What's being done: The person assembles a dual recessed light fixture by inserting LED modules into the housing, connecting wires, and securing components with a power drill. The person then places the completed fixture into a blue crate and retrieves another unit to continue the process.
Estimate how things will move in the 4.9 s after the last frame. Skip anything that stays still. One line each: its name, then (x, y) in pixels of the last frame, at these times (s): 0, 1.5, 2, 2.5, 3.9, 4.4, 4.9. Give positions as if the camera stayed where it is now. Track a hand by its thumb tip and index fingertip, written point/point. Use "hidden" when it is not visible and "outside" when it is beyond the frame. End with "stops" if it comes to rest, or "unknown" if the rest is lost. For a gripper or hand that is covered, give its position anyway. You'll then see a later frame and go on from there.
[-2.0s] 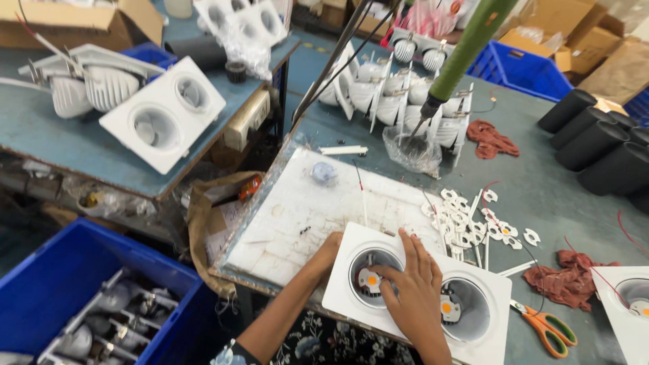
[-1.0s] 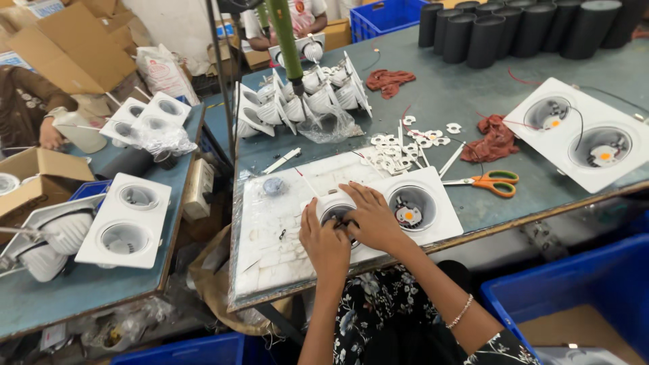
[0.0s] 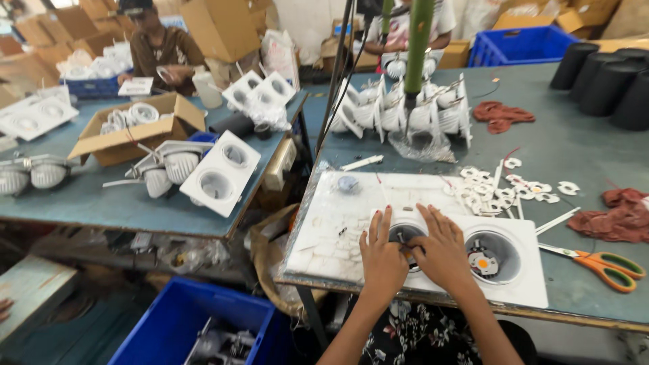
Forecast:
white dual light fixture with LED modules: (456, 255) (456, 248) (458, 249) (454, 245) stops
green electric screwdriver: (417, 51) (417, 51) (417, 51) hidden (391, 83) (428, 98) (442, 158)
left hand: (398, 252)/(400, 247) (385, 238)/(390, 229) (350, 234)/(343, 228) (361, 220)/(360, 218) (405, 238)/(400, 236) (403, 236)/(400, 234) (403, 245)/(399, 242)
right hand: (414, 250)/(409, 245) (418, 246)/(415, 242) (419, 243)/(413, 240) (420, 237)/(412, 225) (443, 80)/(448, 72) (470, 65)/(461, 78) (512, 151)/(473, 164)

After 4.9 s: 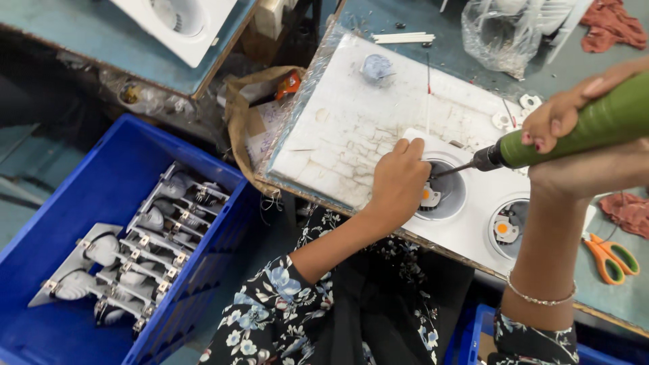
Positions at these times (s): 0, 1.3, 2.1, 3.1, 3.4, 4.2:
green electric screwdriver: (578, 127) (568, 129) (597, 107) (530, 130) (506, 137) (500, 136)
left hand: (419, 186)/(417, 182) (417, 179)/(416, 181) (416, 174)/(418, 174) (408, 187)/(409, 198) (408, 185)/(408, 199) (412, 184)/(414, 196)
right hand: outside/(582, 125) outside/(542, 134) outside/(553, 110) (614, 151)/(531, 112) (571, 153)/(498, 137) (565, 155)/(493, 143)

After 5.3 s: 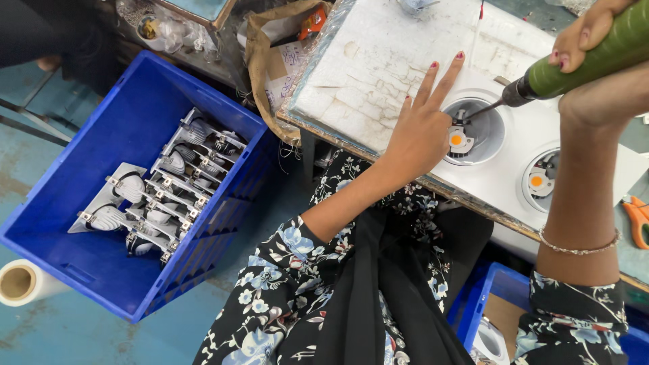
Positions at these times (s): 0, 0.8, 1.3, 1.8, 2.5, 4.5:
white dual light fixture with LED modules: (517, 154) (517, 158) (512, 153) (495, 157) (483, 178) (475, 333)
green electric screwdriver: (588, 56) (573, 68) (574, 40) outside hidden hidden
left hand: (438, 129)/(432, 143) (441, 128)/(434, 142) (439, 128)/(439, 132) (433, 136)/(437, 102) (396, 115)/(424, 107) unknown
right hand: outside/(579, 55) outside/(569, 60) outside/(557, 33) outside (528, 152)/(537, 152) (466, 355)/outside

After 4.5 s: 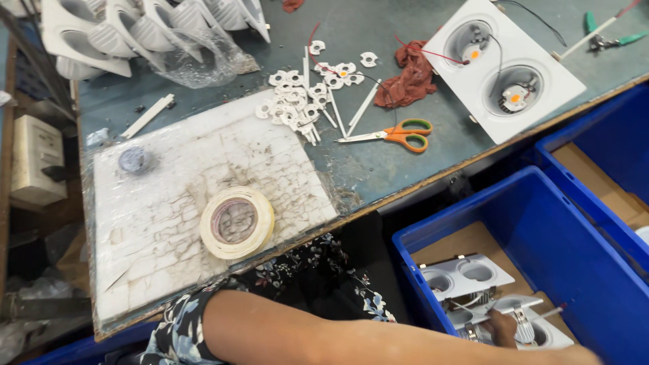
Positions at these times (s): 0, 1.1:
right hand: (473, 302)/(483, 318) (339, 255)/(343, 243)

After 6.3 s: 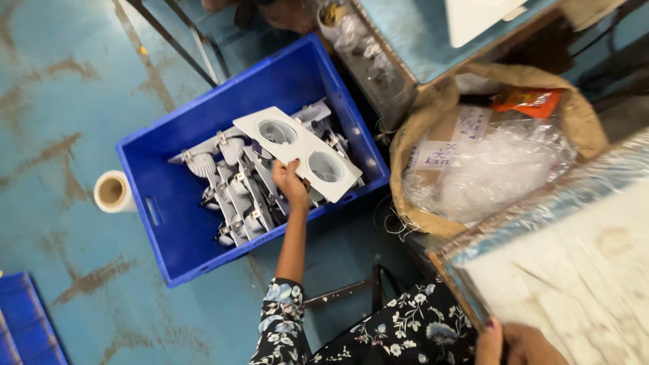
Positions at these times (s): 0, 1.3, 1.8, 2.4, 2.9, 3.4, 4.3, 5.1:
empty white dual light housing: (298, 154) outside outside outside outside outside outside outside
left hand: (295, 157)/(294, 153) outside outside outside outside outside outside outside

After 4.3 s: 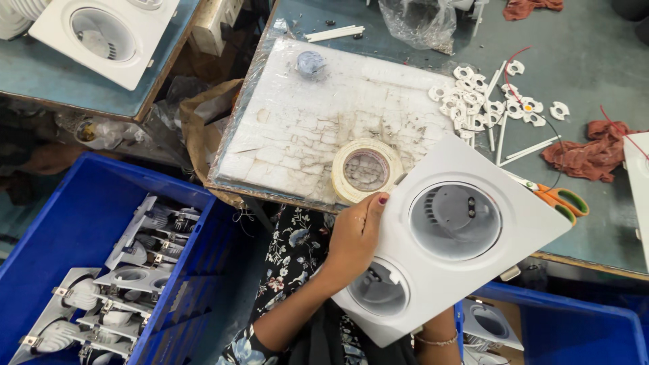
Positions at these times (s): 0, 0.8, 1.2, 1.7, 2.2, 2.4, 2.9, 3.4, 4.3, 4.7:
empty white dual light housing: (426, 245) (434, 230) (400, 197) (406, 198) (392, 205) (390, 216) (383, 204) (430, 248) (425, 202) (409, 215)
left hand: (383, 196)/(388, 201) (373, 184)/(402, 192) (338, 173)/(370, 170) (336, 181)/(367, 176) (340, 178)/(366, 176) (343, 181)/(366, 185) (332, 171)/(355, 163) (381, 193)/(400, 194) (400, 181)/(401, 166) (398, 228)/(370, 161)
right hand: (426, 252)/(418, 237) (458, 242)/(446, 226) (440, 220)/(427, 205) (437, 213)/(421, 200) (434, 239)/(415, 228) (428, 249)/(409, 241) (423, 248)/(403, 239) (451, 240)/(428, 229) (479, 205)/(459, 196) (458, 212)/(438, 205)

